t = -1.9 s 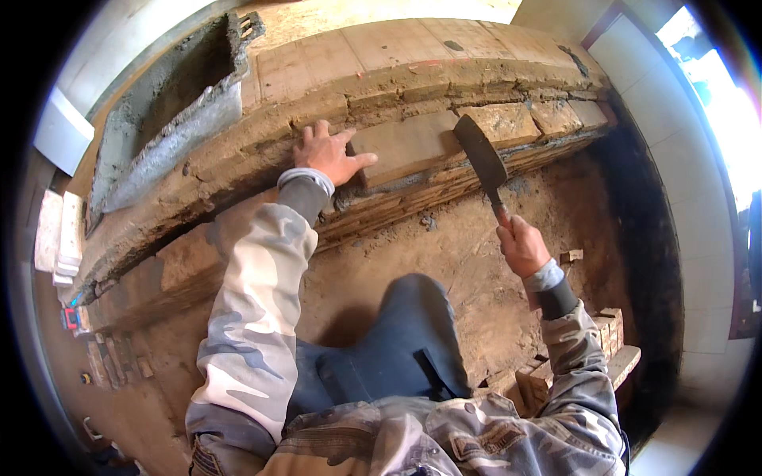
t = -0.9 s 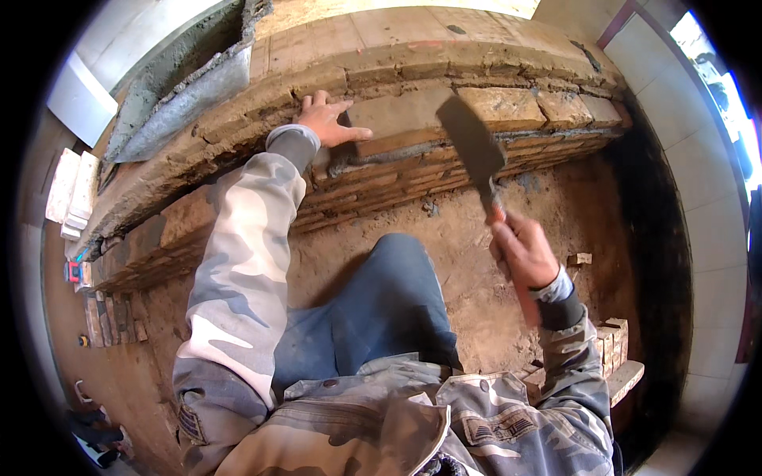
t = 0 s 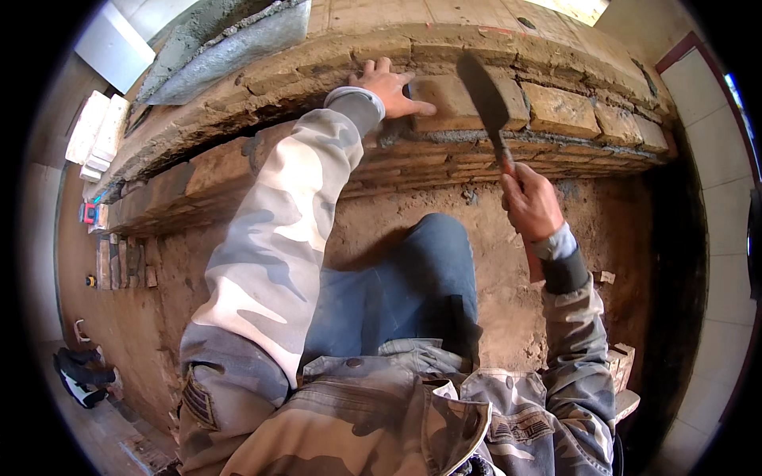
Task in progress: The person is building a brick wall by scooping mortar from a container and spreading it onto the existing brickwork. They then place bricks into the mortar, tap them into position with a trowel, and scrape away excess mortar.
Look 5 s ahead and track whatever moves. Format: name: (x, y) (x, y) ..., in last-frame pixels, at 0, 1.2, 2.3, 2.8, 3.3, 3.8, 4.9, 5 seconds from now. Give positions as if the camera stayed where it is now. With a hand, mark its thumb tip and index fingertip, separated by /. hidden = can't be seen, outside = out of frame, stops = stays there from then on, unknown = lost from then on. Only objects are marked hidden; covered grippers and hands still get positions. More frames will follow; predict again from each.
steel brick trowel with orange handle: (492, 121) (516, 124) (435, 179) (526, 167) (572, 175) (495, 133) (547, 162) (550, 160)
left hand: (428, 113)/(406, 72) (424, 112)/(405, 72) (421, 113)/(401, 72) (418, 113)/(399, 74) (425, 107)/(401, 70) (370, 148)/(342, 126) (289, 252)/(282, 241) (289, 252)/(282, 241)
right hand: (505, 174)/(508, 183) (523, 172)/(527, 181) (448, 214)/(465, 217) (536, 196)/(548, 201) (579, 201)/(586, 207) (497, 181)/(499, 172) (568, 190)/(579, 193) (573, 189)/(584, 193)

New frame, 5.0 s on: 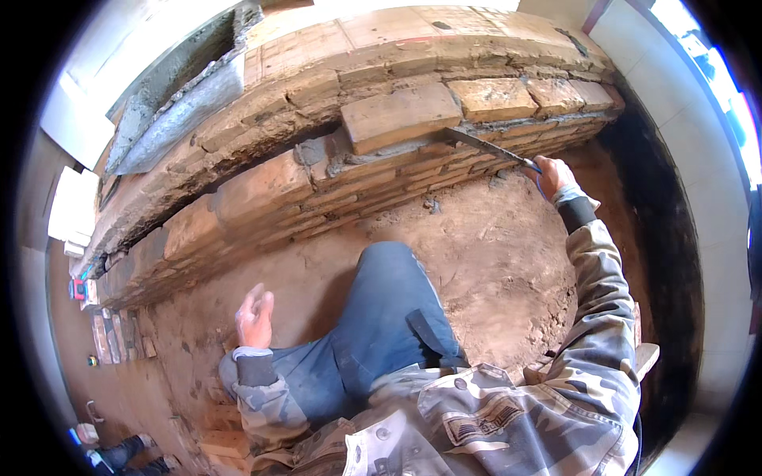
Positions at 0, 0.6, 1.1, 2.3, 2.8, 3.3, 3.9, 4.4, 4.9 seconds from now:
steel brick trowel with orange handle: (495, 150) (547, 143) (375, 157) (471, 108) (467, 111) (439, 103) (413, 118) (428, 115) (425, 200)
left hand: (268, 295)/(261, 287) (265, 299)/(259, 290) (288, 289)/(276, 279) (361, 143)/(357, 123) (364, 145)/(359, 121) (354, 144)/(350, 122) stops
right hand: (525, 171)/(537, 171) (569, 175)/(579, 173) (396, 179)/(406, 200) (486, 145)/(496, 147) (480, 145)/(488, 153) (449, 141)/(460, 144) (432, 154)/(444, 154) (445, 151)/(457, 154) (450, 241)/(467, 241)

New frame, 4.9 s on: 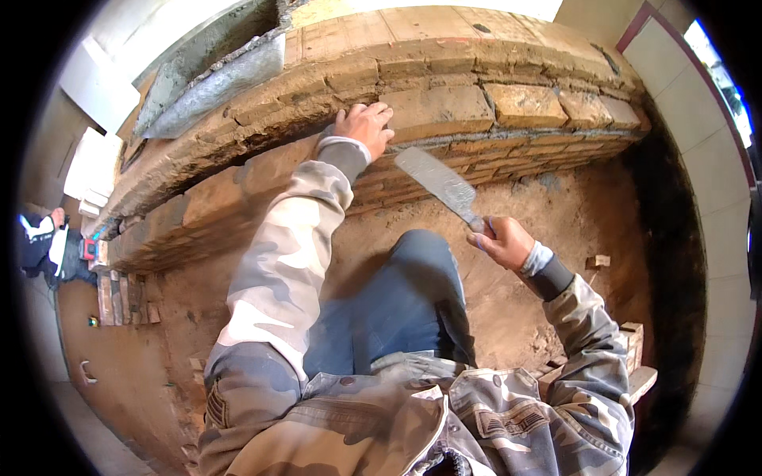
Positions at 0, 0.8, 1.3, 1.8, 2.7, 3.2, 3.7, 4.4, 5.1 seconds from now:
steel brick trowel with orange handle: (452, 196) (513, 167) (569, 163) (397, 159) (415, 92) (168, 89) (185, 41) (156, 60) (162, 80)
left hand: (388, 133)/(388, 112) (385, 136)/(385, 114) (389, 135)/(389, 115) (373, 224)/(360, 199) (187, 204)/(187, 199) (184, 193)/(185, 197) (192, 193)/(193, 195) (158, 153)/(177, 157) (155, 151)/(180, 164)
right hand: (472, 238)/(488, 241) (532, 190)/(540, 204) (581, 200)/(595, 201) (428, 184)/(422, 204) (439, 155)/(457, 158) (178, 88)/(183, 77) (192, 38)/(206, 31) (160, 58)/(160, 50) (162, 87)/(156, 85)

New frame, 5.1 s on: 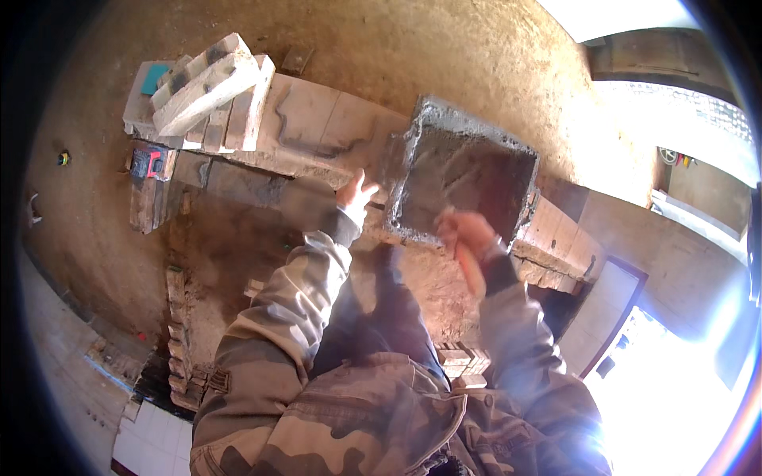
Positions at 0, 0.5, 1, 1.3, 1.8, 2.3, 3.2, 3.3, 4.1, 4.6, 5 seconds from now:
steel brick trowel with orange handle: (450, 214) (429, 224) (484, 177) (462, 184) (481, 177) (502, 169) (488, 201) (502, 225) (528, 185) (516, 218) (516, 206)
left hand: (356, 168)/(362, 178) (358, 165)/(359, 175) (347, 249)/(345, 251) (366, 250)/(374, 254) (336, 292)/(336, 294) (356, 364)/(360, 364) (356, 351)/(352, 350) (366, 340)/(368, 339) (360, 347)/(357, 344) (367, 329)/(363, 329) (367, 319)/(366, 316)
right hand: (444, 213)/(447, 224) (422, 233)/(424, 243) (486, 179)/(494, 192) (460, 194)/(462, 191) (482, 175)/(488, 178) (506, 177)/(509, 178) (490, 209)/(495, 204) (511, 233)/(514, 224) (547, 197)/(544, 192) (525, 227)/(525, 227) (520, 223)/(518, 220)

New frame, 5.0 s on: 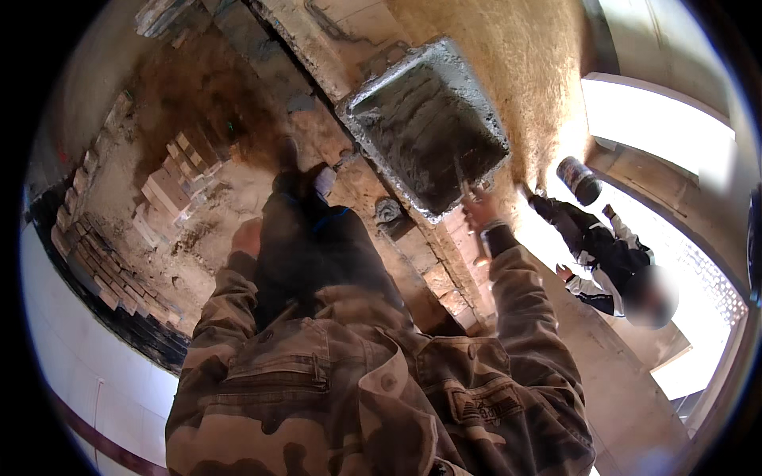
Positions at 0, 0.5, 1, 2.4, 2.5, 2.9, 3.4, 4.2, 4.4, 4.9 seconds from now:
steel brick trowel with orange handle: (462, 182) (454, 189) (409, 174) (371, 168) (348, 189) (303, 221) (373, 197) (342, 200) (358, 215) (348, 212)
left hand: (258, 218)/(257, 220) (312, 116)/(316, 123) (316, 119)/(314, 118) (244, 222)/(235, 220) (244, 229)/(235, 226) (216, 243)/(214, 224) (223, 246)/(214, 235) (218, 229)/(208, 218) (213, 222)/(206, 211) (215, 217)/(208, 203)
right hand: (459, 199)/(458, 198) (469, 212)/(475, 220) (421, 195)/(427, 201) (395, 195)/(400, 201) (372, 221)/(377, 227) (310, 253)/(310, 264) (387, 229)/(395, 230) (325, 223)/(319, 226) (340, 237)/(338, 242) (341, 232)/(335, 238)

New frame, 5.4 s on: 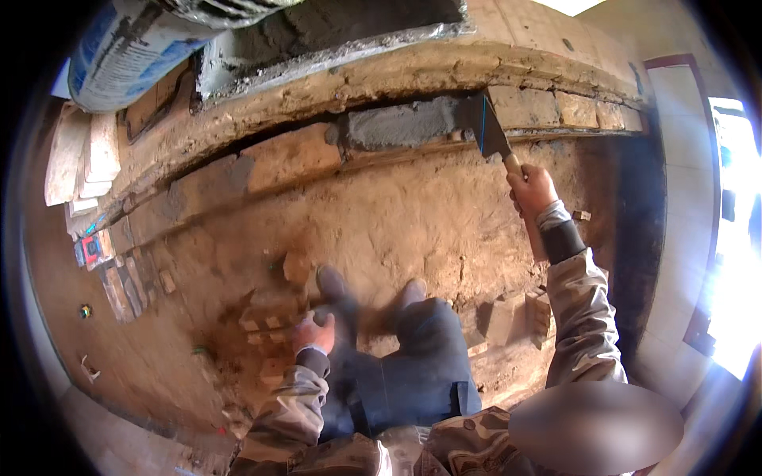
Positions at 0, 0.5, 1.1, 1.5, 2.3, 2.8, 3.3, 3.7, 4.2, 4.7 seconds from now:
steel brick trowel with orange handle: (497, 140) (380, 176) (451, 157) (461, 127) (358, 165) (378, 147) (447, 193) (489, 226) (516, 330) (518, 368)
left hand: (330, 318)/(310, 314) (309, 279)/(288, 274) (316, 301)/(295, 300) (309, 322)/(288, 325) (313, 333)/(292, 340) (334, 365)/(311, 365) (287, 377)/(281, 382) (251, 317)/(245, 315) (399, 229)/(401, 225) (477, 250)/(489, 247)
right hand: (507, 175)/(510, 183) (409, 209)/(419, 210) (452, 193)/(449, 199) (464, 161)/(458, 167) (381, 194)/(386, 200) (395, 174)/(397, 178) (457, 217)/(453, 223) (476, 252)/(473, 262) (501, 342)/(487, 342) (503, 372)/(499, 365)

